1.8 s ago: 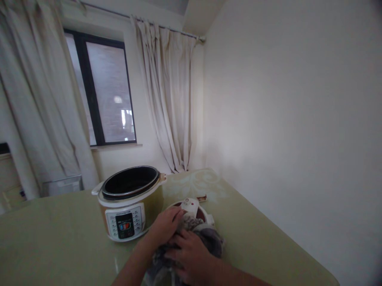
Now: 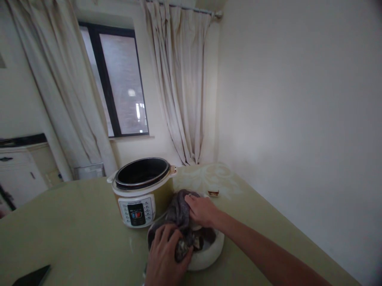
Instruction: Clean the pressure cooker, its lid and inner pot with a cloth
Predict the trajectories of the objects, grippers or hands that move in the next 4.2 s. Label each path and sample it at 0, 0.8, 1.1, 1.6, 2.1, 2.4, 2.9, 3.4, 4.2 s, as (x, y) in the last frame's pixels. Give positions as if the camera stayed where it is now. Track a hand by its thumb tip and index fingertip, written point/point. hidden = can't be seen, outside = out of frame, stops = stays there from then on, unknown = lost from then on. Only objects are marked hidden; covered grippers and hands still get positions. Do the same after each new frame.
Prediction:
grey and cream patterned cloth: (174, 222) (183, 233) (175, 239) (159, 250) (150, 237) (158, 226) (171, 228) (200, 194) (229, 216)
white and brown pressure cooker lid: (197, 232) (197, 221) (188, 228) (195, 231) (202, 241) (208, 244) (214, 241) (209, 236) (206, 248)
left hand: (180, 243)/(180, 234) (220, 263)/(222, 239) unknown
right hand: (187, 209)/(186, 204) (182, 206)/(184, 202) (181, 208)/(183, 205) (180, 208)/(184, 204) (189, 227)/(189, 215) (195, 241)/(193, 223) (203, 232)/(202, 223) (199, 235)/(201, 231) (187, 249)/(185, 242)

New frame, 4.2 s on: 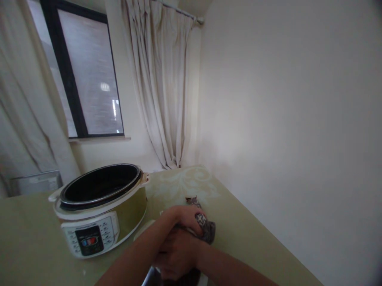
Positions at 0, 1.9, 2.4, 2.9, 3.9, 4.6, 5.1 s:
grey and cream patterned cloth: (204, 224) hidden (99, 284) (148, 275) (146, 264) (160, 264) (155, 203)
white and brown pressure cooker lid: (179, 266) (159, 268) (168, 265) (177, 248) (174, 255) (173, 249) (169, 258)
right hand: (157, 273)/(154, 263) (141, 260)/(151, 242) (153, 252)/(157, 237) (169, 235)/(165, 225) (169, 245)/(161, 233) (164, 241)/(160, 225) (167, 236)/(168, 224)

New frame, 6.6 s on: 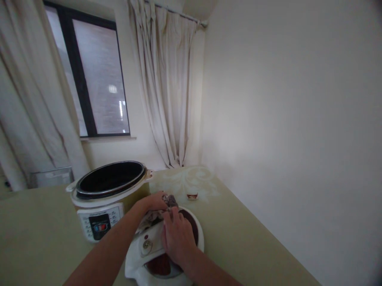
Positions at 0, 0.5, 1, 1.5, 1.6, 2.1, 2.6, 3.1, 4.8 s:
grey and cream patterned cloth: (161, 210) (186, 211) (158, 213) (100, 218) (128, 243) outside outside (163, 196) (126, 210)
white and brown pressure cooker lid: (167, 248) (171, 253) (170, 252) (169, 252) (172, 254) (166, 239) (187, 230) (229, 188) (203, 180)
left hand: (174, 207)/(173, 203) (179, 216)/(185, 210) unknown

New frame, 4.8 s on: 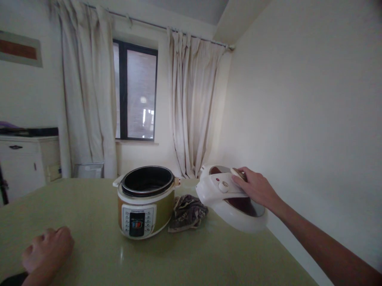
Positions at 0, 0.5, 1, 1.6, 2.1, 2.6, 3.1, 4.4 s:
white and brown pressure cooker lid: (233, 197) (230, 185) (209, 178) (205, 179) (200, 176) (181, 175) (166, 181) (155, 194)
gold and white pressure cooker with inner pot: (147, 203) (146, 201) (133, 217) (131, 216) (140, 223) (149, 229) (150, 225) (152, 231)
right hand: (234, 175)/(236, 173) (230, 164)/(229, 164) (209, 160)/(208, 160) (205, 159)/(206, 157) (196, 158)/(200, 153) (191, 166)/(181, 160) (170, 164)/(164, 168) (169, 165)/(168, 160)

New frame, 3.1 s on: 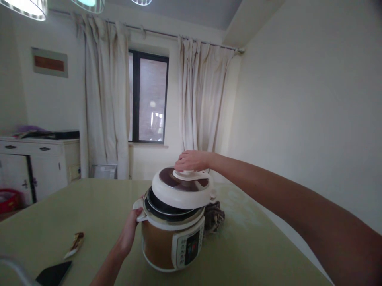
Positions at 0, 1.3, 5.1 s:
white and brown pressure cooker lid: (182, 185) (257, 191) (257, 191)
gold and white pressure cooker with inner pot: (174, 229) (175, 235) (248, 219)
right hand: (186, 168)/(181, 172) (185, 169)/(183, 164) (282, 234)/(275, 231)

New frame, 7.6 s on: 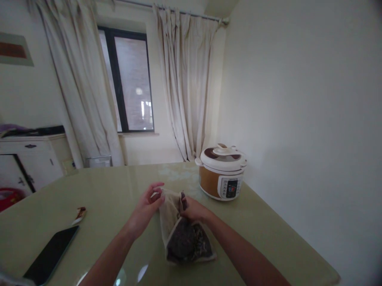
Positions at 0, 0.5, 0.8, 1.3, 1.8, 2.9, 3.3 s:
grey and cream patterned cloth: (182, 230) (161, 185) (157, 182) (155, 195) (161, 177) (167, 229) (161, 223)
left hand: (167, 197)/(163, 186) (130, 161)/(122, 156) (126, 147)/(121, 140) (122, 152)/(122, 149) (127, 160)/(124, 159) (134, 225)/(136, 228) (139, 232)/(137, 224)
right hand: (180, 215)/(180, 205) (197, 159)/(195, 148) (191, 143)/(188, 134) (189, 146)/(189, 141) (189, 142)/(187, 141) (201, 206)/(201, 208) (177, 215)/(176, 201)

